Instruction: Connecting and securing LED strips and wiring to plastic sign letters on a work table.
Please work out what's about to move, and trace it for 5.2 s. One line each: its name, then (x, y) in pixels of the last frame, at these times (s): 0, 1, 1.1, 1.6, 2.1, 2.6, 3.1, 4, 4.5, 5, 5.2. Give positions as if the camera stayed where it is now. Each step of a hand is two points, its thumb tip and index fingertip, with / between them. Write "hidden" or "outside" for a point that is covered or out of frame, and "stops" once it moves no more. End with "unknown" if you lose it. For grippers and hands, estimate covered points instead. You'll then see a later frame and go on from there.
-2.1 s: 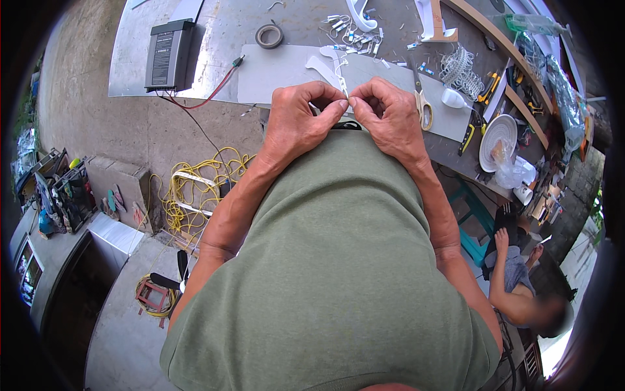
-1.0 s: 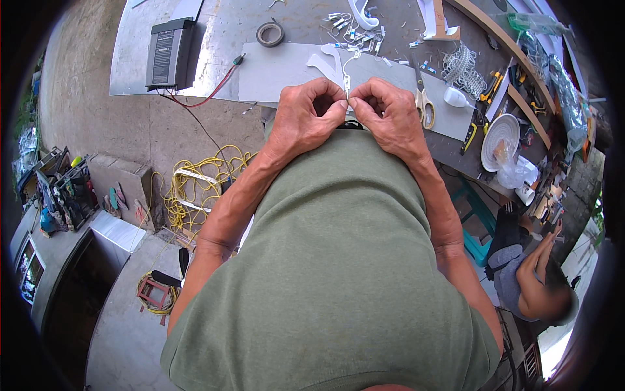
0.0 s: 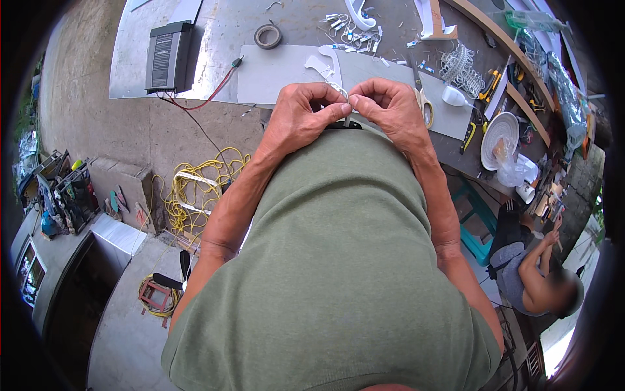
right hand: (353, 99)/(350, 96) (353, 101)/(353, 98) (352, 102)/(353, 99) (351, 108)/(354, 107) (353, 107)/(352, 106) (353, 108)/(351, 108) (352, 108)/(349, 108) (352, 113)/(351, 111) stops

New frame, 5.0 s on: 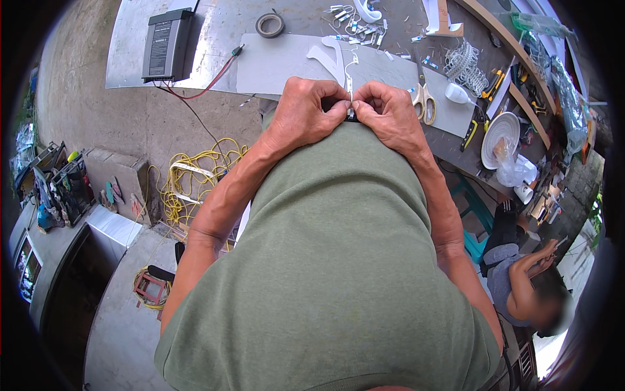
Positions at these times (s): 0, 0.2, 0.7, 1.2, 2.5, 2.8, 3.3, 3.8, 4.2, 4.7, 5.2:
left hand: (346, 103)/(347, 97) (345, 104)/(347, 98) (343, 105)/(347, 98) (344, 104)/(346, 99) (344, 103)/(343, 99) (346, 99)/(345, 98) (345, 97)/(343, 94) (344, 98)/(344, 95) (346, 96)/(345, 93) (353, 91)/(348, 85) (347, 92)/(343, 86)
right hand: (356, 104)/(354, 103) (357, 105)/(354, 104) (355, 104)/(353, 105) (355, 103)/(353, 102) (356, 102)/(354, 101) (356, 96)/(354, 93) (357, 96)/(356, 95) (361, 94)/(360, 94) (362, 92)/(361, 90) (363, 82)/(360, 82) (355, 87)/(349, 70)

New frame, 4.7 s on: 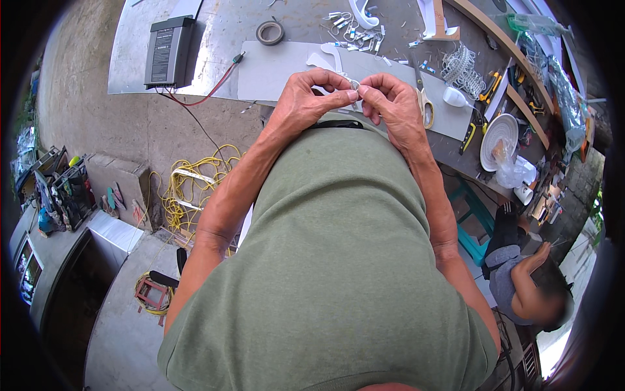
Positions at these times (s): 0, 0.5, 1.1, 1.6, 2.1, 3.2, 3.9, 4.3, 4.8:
short white LED module strip: (353, 85) (348, 90) (349, 95) (348, 95) (349, 95) (350, 106) stops
left hand: (352, 98)/(347, 91) (346, 98)/(342, 93) (347, 99)/(346, 93) (344, 99)/(340, 96) (346, 98)/(343, 97) (345, 104)/(342, 103) stops
right hand: (361, 89)/(359, 88) (354, 94)/(348, 76) (358, 97)/(355, 78) (355, 101)/(354, 93) (356, 99)/(355, 92) (357, 107)/(360, 102) stops

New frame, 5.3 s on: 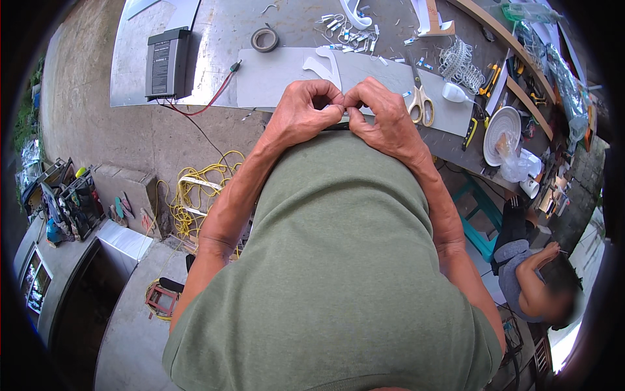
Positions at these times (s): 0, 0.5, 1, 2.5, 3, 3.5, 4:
left hand: (337, 110)/(338, 109) (336, 105)/(338, 104) (339, 99)/(341, 98) (343, 100)/(342, 94) (342, 102)/(343, 95) (339, 105)/(340, 100) (336, 109)/(338, 105)
right hand: (352, 110)/(349, 105) (356, 104)/(350, 95) (358, 106)/(353, 94) (354, 99)/(355, 94) (357, 102)/(357, 97) (354, 107)/(354, 100) (355, 108)/(353, 102)

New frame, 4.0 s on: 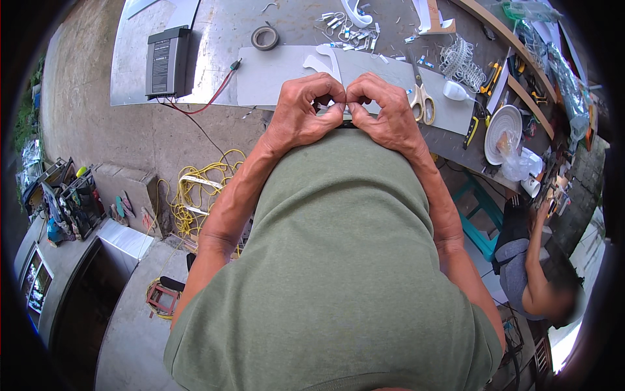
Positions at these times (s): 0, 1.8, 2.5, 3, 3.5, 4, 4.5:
short white LED module strip: (346, 109) (353, 86) (366, 86) stops
long white LED module string: (352, 32) (352, 32) (352, 32) (350, 32) (388, 41) (400, 41) (388, 40)
left hand: (336, 108)/(338, 103) (304, 84)/(305, 73) (290, 96)/(289, 98) (288, 98)/(289, 99) (362, 49)/(363, 29) (360, 44)/(363, 34) (353, 41)/(348, 41)
right hand: (355, 107)/(354, 100) (369, 84)/(367, 74) (379, 104)/(381, 100) (375, 56)/(380, 53) (408, 56)/(406, 57) (437, 54)/(432, 53) (428, 44)/(423, 45)

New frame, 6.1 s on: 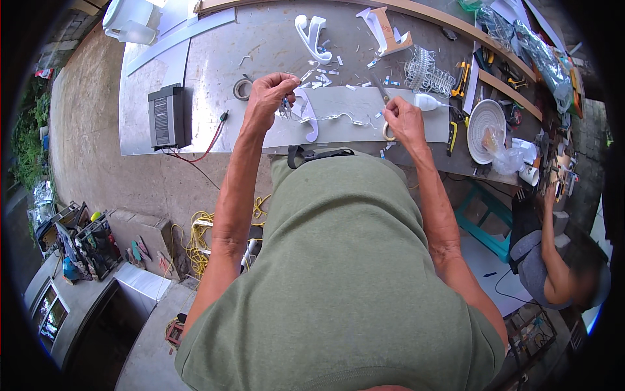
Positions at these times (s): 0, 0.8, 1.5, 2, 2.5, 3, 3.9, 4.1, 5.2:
long white LED module string: (296, 90) (296, 88) (325, 82) (328, 77) (324, 83) (315, 85) (298, 82) (298, 83) (299, 89)
left hand: (297, 80)/(298, 83) (298, 79)/(298, 82) (314, 83)/(312, 84) (318, 77)/(316, 78) (309, 85)/(307, 86) (302, 89)/(300, 91) (289, 78)/(284, 77) (289, 80)/(285, 79) (289, 84)/(285, 81)
right hand: (382, 111)/(387, 107) (393, 127)/(399, 123) (350, 57)/(338, 62) (355, 53)/(347, 54) (355, 65)/(348, 63) (351, 73)/(346, 72) (334, 116)/(331, 112) stops

